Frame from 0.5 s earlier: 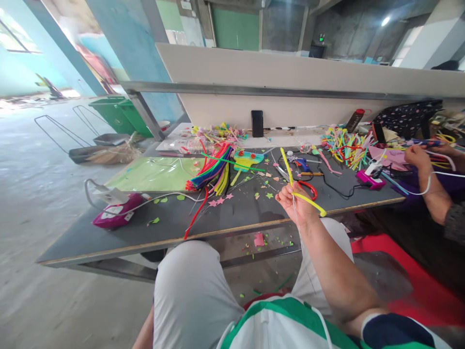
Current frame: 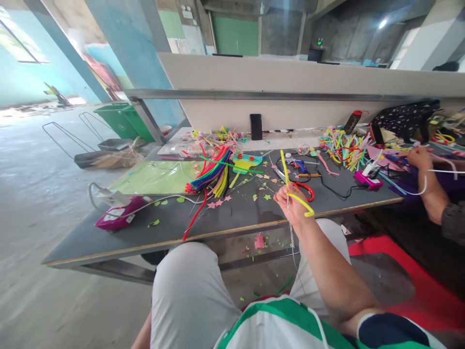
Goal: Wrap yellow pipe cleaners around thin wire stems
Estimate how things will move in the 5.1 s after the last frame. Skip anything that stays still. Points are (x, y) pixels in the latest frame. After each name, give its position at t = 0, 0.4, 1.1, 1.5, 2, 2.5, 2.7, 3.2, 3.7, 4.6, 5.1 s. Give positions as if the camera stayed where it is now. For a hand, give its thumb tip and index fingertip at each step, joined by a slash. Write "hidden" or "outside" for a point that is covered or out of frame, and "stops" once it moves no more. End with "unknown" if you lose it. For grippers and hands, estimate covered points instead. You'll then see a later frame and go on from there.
yellow pipe cleaner with thin wire stems: (288, 186) (287, 188) (274, 187) (271, 190) (278, 192) (274, 195) (274, 197) (276, 201) (267, 191) (272, 196) (274, 193)
right hand: (289, 183)/(289, 195) (285, 186)/(285, 195) (269, 197)/(271, 204) (266, 199)/(267, 205) (270, 196)/(274, 203) (269, 198)/(274, 207) (270, 203)/(271, 206) (278, 207)/(278, 215) (265, 200)/(266, 198) (269, 204)/(269, 209) (266, 200)/(269, 205)

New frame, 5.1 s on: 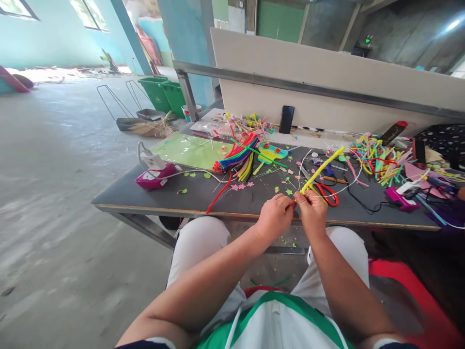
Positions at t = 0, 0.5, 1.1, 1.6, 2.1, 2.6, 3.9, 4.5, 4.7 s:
left hand: (291, 206)/(294, 212) (304, 210)/(297, 215) (295, 204)/(292, 208) (298, 207)/(294, 211) (306, 215)/(300, 218) (290, 205)/(291, 212) (295, 205)/(292, 209) (298, 206)/(292, 211) (288, 203)/(288, 209)
right hand: (296, 193)/(296, 199) (307, 198)/(302, 204) (296, 192)/(295, 194) (298, 194)/(296, 199) (307, 198)/(303, 210) (293, 195)/(294, 203) (296, 194)/(296, 200) (298, 195)/(295, 202) (292, 192)/(293, 198)

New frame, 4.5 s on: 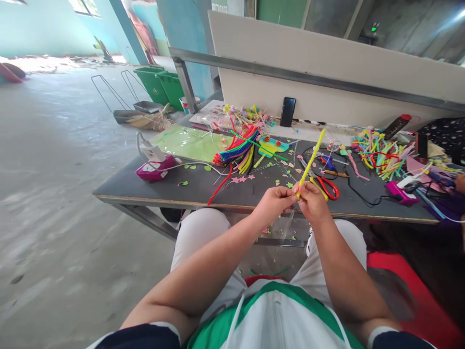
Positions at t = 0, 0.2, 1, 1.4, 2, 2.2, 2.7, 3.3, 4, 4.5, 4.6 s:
left hand: (300, 197)/(294, 203) (289, 195)/(289, 201) (304, 201)/(299, 206) (292, 194)/(290, 199) (300, 198)/(293, 204) (303, 200)/(294, 205) (288, 193)/(289, 197) (301, 198)/(293, 204) (297, 195)/(292, 200) (300, 198)/(294, 200) (301, 198)/(294, 201)

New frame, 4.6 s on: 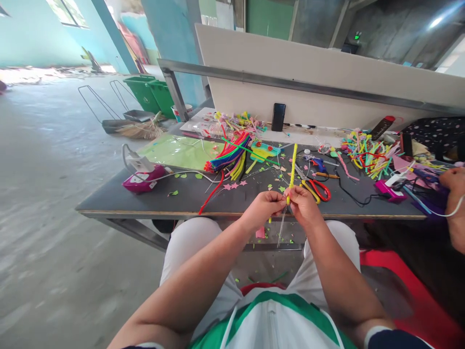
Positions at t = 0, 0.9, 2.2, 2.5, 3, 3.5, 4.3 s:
left hand: (290, 203)/(284, 206) (281, 204)/(284, 207) (281, 200)/(281, 204) (289, 202)/(285, 206) (293, 208)/(290, 211) (284, 200)/(286, 203) (287, 200)/(282, 206)

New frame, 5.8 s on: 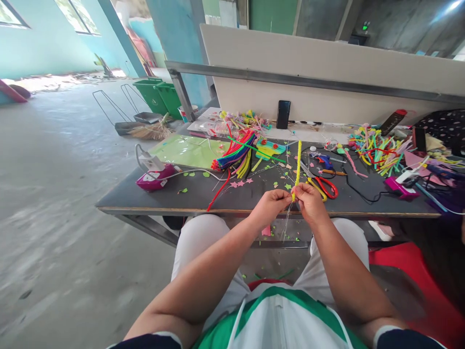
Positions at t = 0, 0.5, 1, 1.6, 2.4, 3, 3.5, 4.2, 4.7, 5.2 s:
left hand: (295, 198)/(290, 204) (298, 200)/(295, 209) (291, 200)/(292, 205) (295, 199)/(294, 203) (286, 198)/(287, 203) (296, 199)/(292, 204) (285, 196)/(285, 204) (295, 202)/(288, 208) (292, 200)/(291, 204) (292, 199)/(290, 201)

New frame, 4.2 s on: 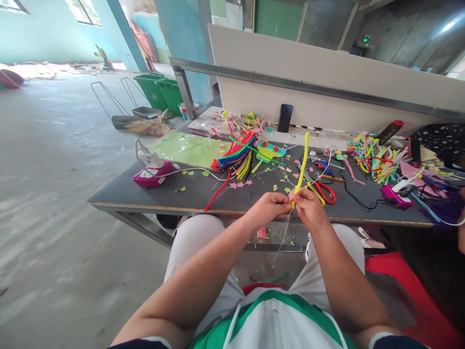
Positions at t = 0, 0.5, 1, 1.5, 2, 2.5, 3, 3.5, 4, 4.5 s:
left hand: (296, 206)/(288, 212) (292, 204)/(291, 208) (292, 202)/(290, 204) (289, 203)/(289, 207) (289, 203)/(290, 207) (291, 199)/(286, 206) (285, 200)/(287, 205) (294, 206)/(286, 211) stops

